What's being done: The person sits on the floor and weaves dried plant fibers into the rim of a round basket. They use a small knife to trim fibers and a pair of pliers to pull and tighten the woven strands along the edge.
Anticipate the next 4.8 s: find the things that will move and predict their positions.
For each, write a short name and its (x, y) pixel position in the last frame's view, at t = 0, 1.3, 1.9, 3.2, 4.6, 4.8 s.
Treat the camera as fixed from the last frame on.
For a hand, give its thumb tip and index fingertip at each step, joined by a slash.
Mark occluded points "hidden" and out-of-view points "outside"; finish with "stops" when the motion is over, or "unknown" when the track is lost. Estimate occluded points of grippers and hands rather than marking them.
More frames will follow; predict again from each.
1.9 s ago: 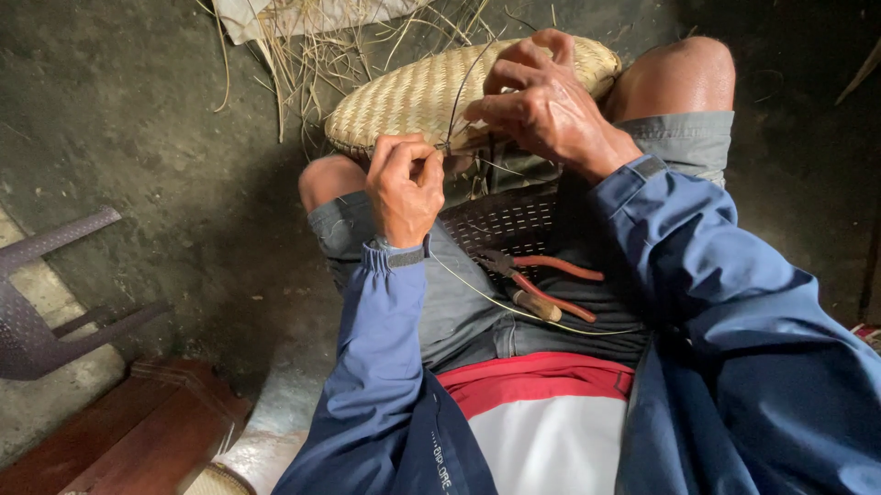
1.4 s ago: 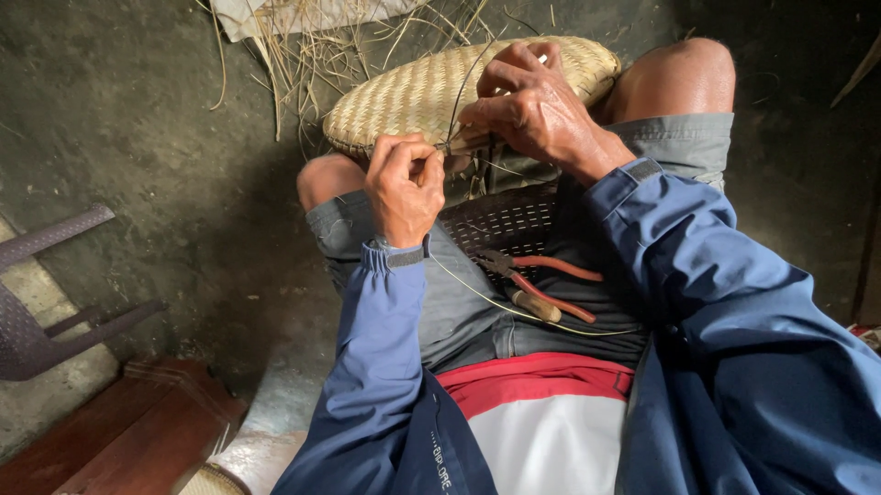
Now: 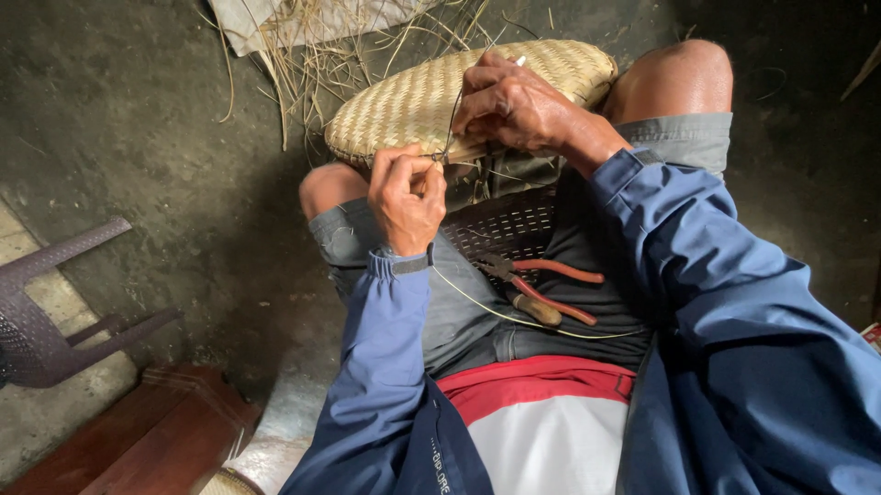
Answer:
awl with white and purple handle: (520, 62) (521, 58) (536, 62) hidden (555, 136) (479, 160)
right hand: (466, 136)/(455, 129) (459, 135)/(455, 129) (468, 132)/(463, 124) (477, 134)/(478, 129) (480, 142)/(478, 144) (501, 152)/(476, 143)

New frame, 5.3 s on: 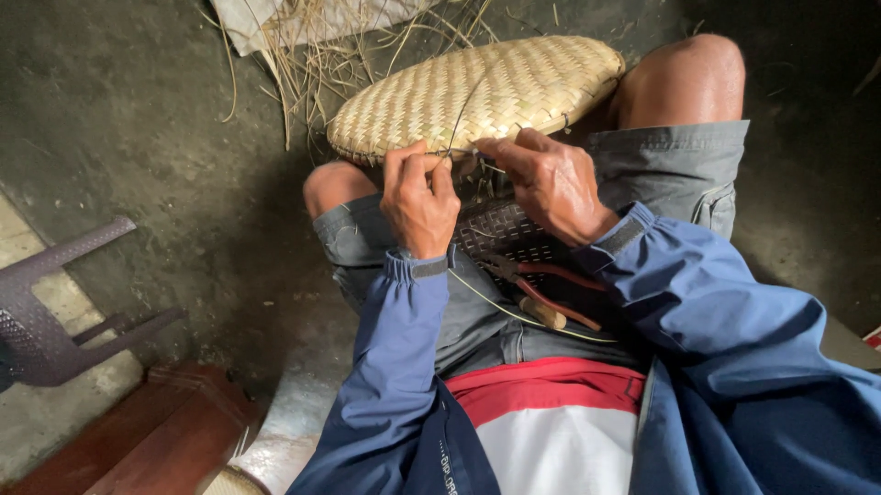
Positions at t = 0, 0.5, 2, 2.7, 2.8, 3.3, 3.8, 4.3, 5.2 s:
awl with white and purple handle: (476, 151) (492, 143) hidden (494, 122) (502, 110) (484, 138) (480, 134) stops
dark binding strand: (468, 100) (475, 110) (474, 110) (478, 119) (479, 117) hidden hidden hidden hidden
right hand: (510, 152)/(479, 148) (523, 143)/(502, 132) (486, 129)/(478, 124) (507, 118)/(490, 113) (506, 122)/(493, 98) (492, 134)/(482, 132) (484, 142)/(473, 132) stops

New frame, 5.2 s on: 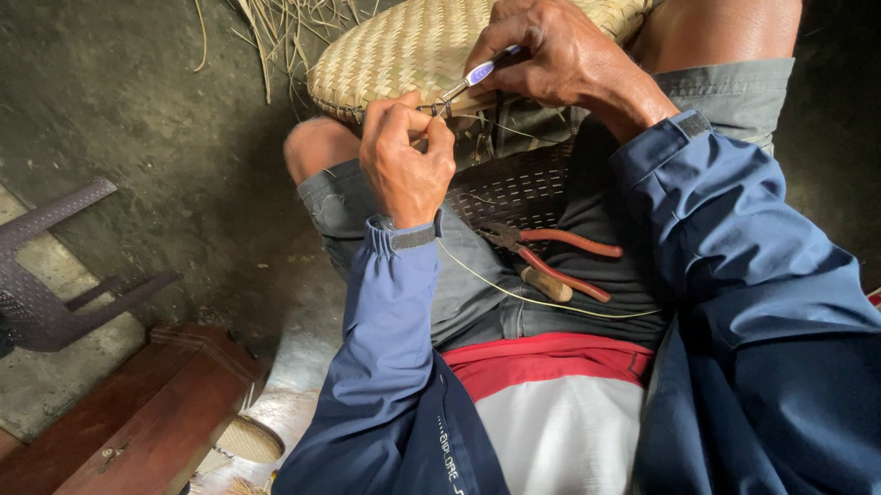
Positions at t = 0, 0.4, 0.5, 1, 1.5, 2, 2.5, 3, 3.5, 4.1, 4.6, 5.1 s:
round woven basket: (479, 44) (480, 45) (480, 46) (481, 48) (483, 49) (481, 49) (464, 74) (460, 83) (446, 93) stops
awl with white and purple handle: (480, 73) (481, 74) (481, 74) (482, 75) (483, 76) (525, 63) (533, 261) (498, 299) (510, 299) (519, 167) (491, 123) (479, 124)
small wooden-handled knife: (544, 283) (544, 283) (544, 283) (544, 283) (544, 283) (544, 283) hidden hidden hidden (510, 204) (472, 165) (458, 166)
long pale fiber strand: (504, 290) (504, 290) (503, 290) (503, 291) (501, 278) (500, 272) (481, 281) (471, 286) (476, 299) (498, 289) stops
dark binding strand: hidden hidden hidden hidden hidden (483, 77) (464, 122) stops
left hand: (428, 122)/(429, 135) (429, 123)/(429, 136) (429, 124)/(430, 138) (426, 126)/(425, 137) (439, 112)/(440, 118) (431, 115)/(429, 108) (423, 131)/(419, 102) (414, 138)/(407, 101) (420, 139)/(412, 111) (420, 139)/(416, 122) (420, 139)/(421, 131) (418, 140)/(421, 138)
right hand: (477, 84)/(471, 72) (476, 89)/(473, 74) (474, 91)/(473, 76) (475, 93)/(472, 78) (479, 89)/(474, 76) (488, 58)/(495, 67) (540, 270)/(515, 247) (512, 279)/(517, 290) (530, 289)/(538, 293) (494, 186)/(473, 171) (453, 149)/(439, 112) (435, 141)/(429, 132)

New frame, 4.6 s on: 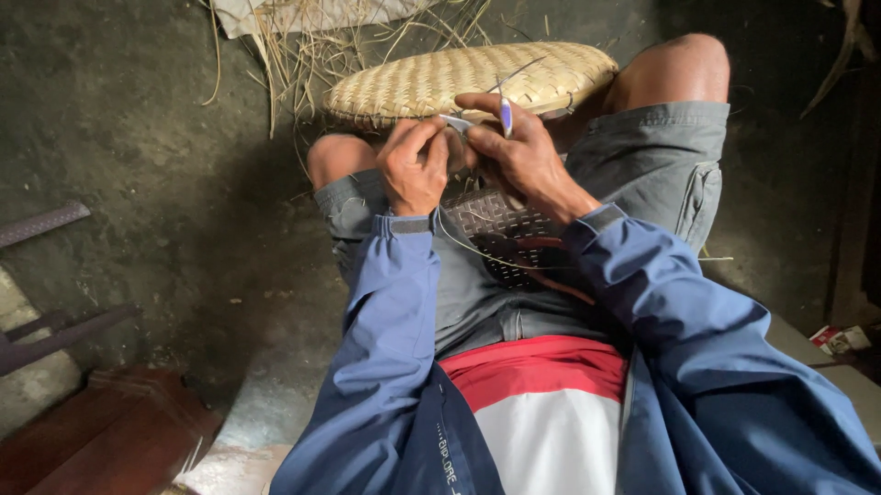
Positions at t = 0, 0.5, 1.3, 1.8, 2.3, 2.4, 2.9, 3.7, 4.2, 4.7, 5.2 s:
awl with white and purple handle: (505, 114) (497, 111) (532, 109) (529, 117) (541, 129) (541, 129) (569, 141) (556, 157) stops
small wooden-handled knife: (487, 148) (477, 146) (508, 139) (511, 158) (525, 171) (527, 168) (539, 178) (533, 202) stops
long pale fiber strand: (507, 264) (505, 259) (504, 267) (506, 271) (499, 276) (500, 279) (493, 282) (493, 282) (491, 278) (489, 279) (484, 281)
left hand: (443, 128)/(444, 120) (442, 126)/(445, 125) (446, 128)/(449, 114) (476, 141)/(480, 127) (475, 159)/(478, 146) (477, 158)/(476, 145) (475, 156)/(475, 139) (485, 182)/(491, 158) (481, 189)/(495, 165) (482, 195)/(496, 170) (477, 200)/(491, 174)
right hand: (472, 133)/(462, 104) (460, 122)/(454, 117) (498, 127)/(484, 110) (494, 137)/(479, 117) (507, 155)/(479, 133) (507, 160)/(484, 139) (528, 159)/(504, 146) (515, 179)/(495, 150) (517, 185)/(495, 162) (514, 180)/(497, 164) (515, 184)/(493, 174)

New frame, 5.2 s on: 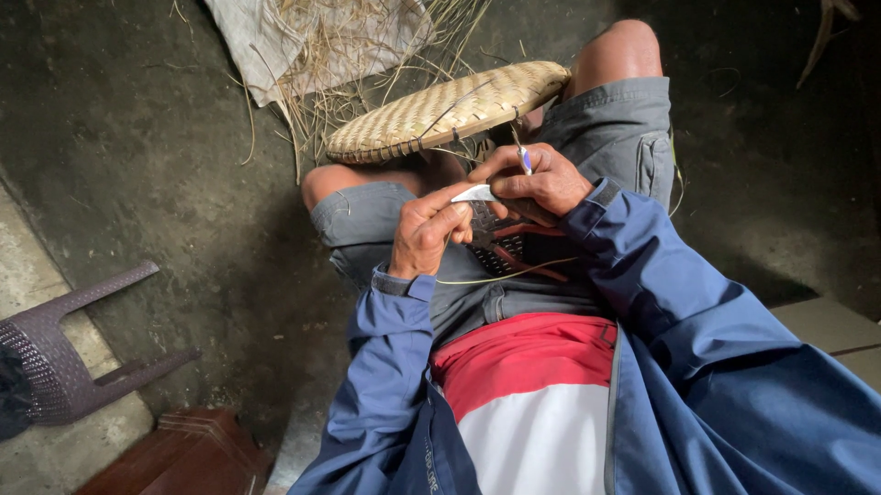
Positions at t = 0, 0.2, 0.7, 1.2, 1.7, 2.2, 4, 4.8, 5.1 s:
round woven basket: (449, 111) (449, 111) (449, 111) (449, 111) (449, 111) (449, 111) (434, 109) (453, 69) (454, 72)
awl with white and purple handle: (524, 159) (539, 147) (544, 136) (462, 196) (479, 193) (470, 204) (509, 71) (480, 88) (483, 90)
small wooden-handled knife: (504, 201) (516, 185) (520, 174) hidden hidden hidden hidden (506, 146) (506, 146)
long pale fiber strand: (482, 281) (482, 283) (480, 283) (469, 285) (470, 268) (475, 251) hidden (316, 163) (317, 171)
dark binding strand: (453, 104) (453, 104) (453, 104) (453, 104) (453, 104) (453, 104) (453, 104) (448, 77) (447, 80)
left hand: (465, 207)/(475, 183) (469, 211)/(471, 173) (455, 203)/(462, 175) (382, 219)/(365, 187) (331, 235)/(327, 209) (311, 241)/(320, 235) (97, 300)/(92, 265) (418, 122)/(418, 112) (420, 121)/(421, 116)
right hand: (494, 187)/(473, 181) (506, 174)/(485, 164) (511, 162)/(490, 146) (476, 199)/(460, 190) (498, 187)/(488, 190) (474, 198)/(467, 203) (500, 92)/(486, 68) (465, 102)/(468, 98) (477, 106)/(471, 103)

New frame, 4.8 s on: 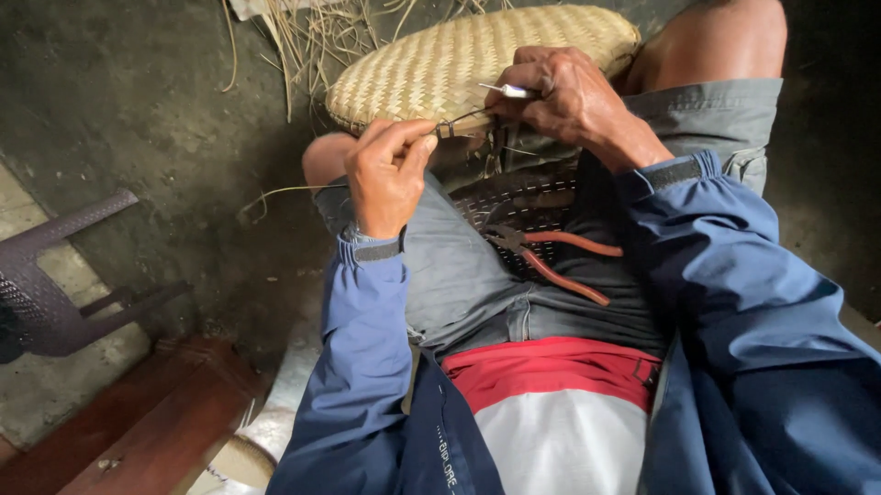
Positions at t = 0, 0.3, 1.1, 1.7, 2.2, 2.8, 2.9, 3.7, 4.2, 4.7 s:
round woven basket: (482, 69) (483, 72) (489, 75) (489, 78) (491, 78) (490, 79) (492, 78) (492, 81) (492, 83) (468, 80)
long pale fiber strand: (296, 188) (298, 198) (341, 193) (341, 196) (344, 196) (341, 195) (342, 195) (343, 197) (342, 200) (321, 194)
dark binding strand: (479, 111) (478, 119) (495, 106) (495, 109) (498, 109) (497, 109) (498, 108) (497, 111) (497, 109) (468, 115)
left hand: (429, 136)/(431, 124) (432, 134)/(434, 127) (433, 136)/(438, 134) (437, 134)/(442, 135) (436, 134)/(444, 138) (440, 134)/(443, 144) (442, 135)/(447, 140) (444, 134)/(448, 150) (451, 141)/(448, 144) (423, 139)/(426, 141)

